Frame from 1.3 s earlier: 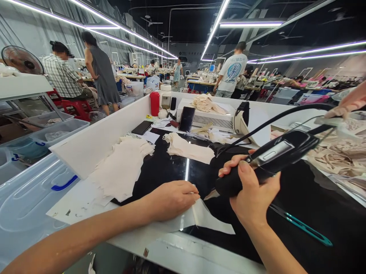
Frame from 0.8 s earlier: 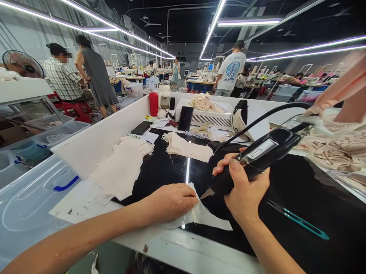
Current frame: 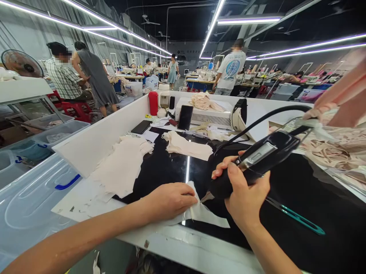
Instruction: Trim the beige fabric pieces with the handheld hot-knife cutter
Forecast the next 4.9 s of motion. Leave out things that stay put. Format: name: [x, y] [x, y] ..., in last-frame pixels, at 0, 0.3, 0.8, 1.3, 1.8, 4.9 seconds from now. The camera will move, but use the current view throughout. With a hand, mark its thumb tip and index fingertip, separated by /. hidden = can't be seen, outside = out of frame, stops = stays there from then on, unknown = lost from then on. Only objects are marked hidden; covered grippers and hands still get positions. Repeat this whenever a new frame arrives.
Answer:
black handheld hot-knife cutter: [256, 161] [281, 170] [306, 186] [304, 185] [281, 175] [278, 158]
beige fabric piece: [192, 209] [190, 210] [180, 199] [180, 198] [181, 198] [188, 213]
left hand: [193, 204]/[195, 204] [197, 204]/[198, 205] [200, 214]/[200, 216] [196, 217]/[201, 218] [199, 219]/[203, 217] [205, 198]/[202, 186]
right hand: [225, 160]/[238, 158] [245, 164]/[263, 160] [260, 183]/[277, 177] [259, 181]/[277, 176] [241, 171]/[259, 167] unknown

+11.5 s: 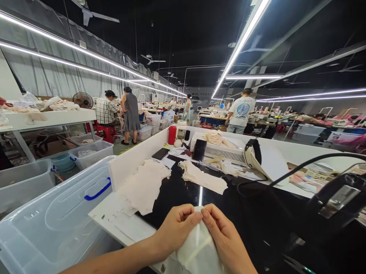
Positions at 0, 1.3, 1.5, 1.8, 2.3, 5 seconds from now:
beige fabric piece: [197, 247] [203, 179] [202, 178] [201, 181] [197, 177] [204, 179]
beige fabric piece: [146, 183] [146, 183] [146, 183] [146, 183] [146, 183] [189, 218]
left hand: [206, 211]/[190, 226] [198, 158]/[194, 156] unknown
right hand: [201, 209]/[199, 225] [217, 175]/[215, 181] [217, 175]/[216, 179] [216, 178]/[215, 179] [207, 185]/[203, 185] [189, 228]/[198, 246]

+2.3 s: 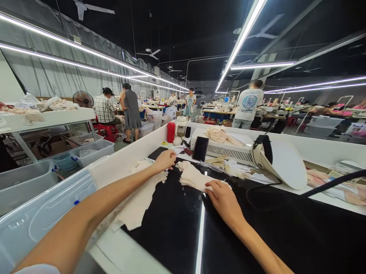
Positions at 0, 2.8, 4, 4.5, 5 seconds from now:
black handheld hot-knife cutter: [361, 225] [361, 225] [361, 225] [361, 225] [343, 228]
beige fabric piece: [197, 178] [204, 183] stops
beige fabric piece: [139, 198] [188, 229] [193, 228] [195, 223] [195, 227]
left hand: [181, 160]/[177, 157] [198, 214]/[188, 222] [201, 259]/[198, 243] [206, 264]/[202, 249] [207, 271]/[204, 254]
right hand: [208, 189]/[204, 188] [184, 244]/[196, 263] [239, 235]/[213, 220] unknown

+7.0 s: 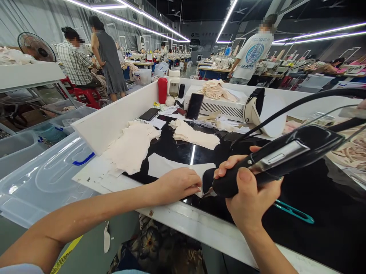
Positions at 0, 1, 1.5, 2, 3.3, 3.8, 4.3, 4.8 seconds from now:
black handheld hot-knife cutter: [274, 161] [274, 159] [271, 158] [274, 158] [269, 157] [268, 157] [267, 157] [270, 151]
left hand: [200, 189]/[198, 191] [192, 189]/[199, 196] stops
right hand: [236, 162]/[252, 151] [236, 162]/[251, 149] [236, 161]/[251, 149] [238, 159]/[256, 147] [235, 159]/[251, 149] [234, 159]/[252, 147] [233, 158]/[251, 147] [237, 152]/[254, 145]

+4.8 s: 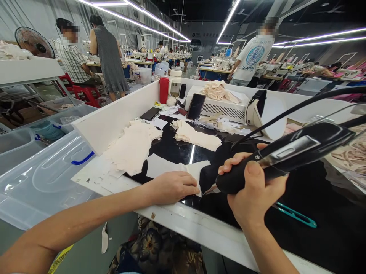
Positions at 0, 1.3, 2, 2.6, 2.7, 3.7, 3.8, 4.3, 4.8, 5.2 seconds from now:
black handheld hot-knife cutter: [281, 156] [271, 157] [305, 165] [298, 157] [296, 157] [297, 157] [293, 157] [298, 164] [294, 164] [303, 167]
beige fabric piece: [180, 168] [179, 169] [180, 184] [177, 187] [176, 187] [173, 184] [173, 184] [173, 184] [174, 184] [178, 186]
left hand: [193, 189]/[199, 194] [194, 190]/[198, 195] [181, 203]/[192, 210] [214, 203]/[216, 198] [213, 203]/[216, 198] [208, 198]/[213, 194] [208, 198]/[214, 194] [208, 198]/[214, 194] [208, 197]/[214, 194] [200, 194]/[204, 194]
right hand: [243, 156]/[260, 148] [235, 157]/[250, 149] [258, 162]/[271, 153] [263, 153]/[272, 157] [262, 154]/[271, 157] [260, 154]/[270, 159] [257, 155]/[267, 159] [259, 162]/[275, 159] [257, 160]/[272, 158] [263, 163]/[275, 160]

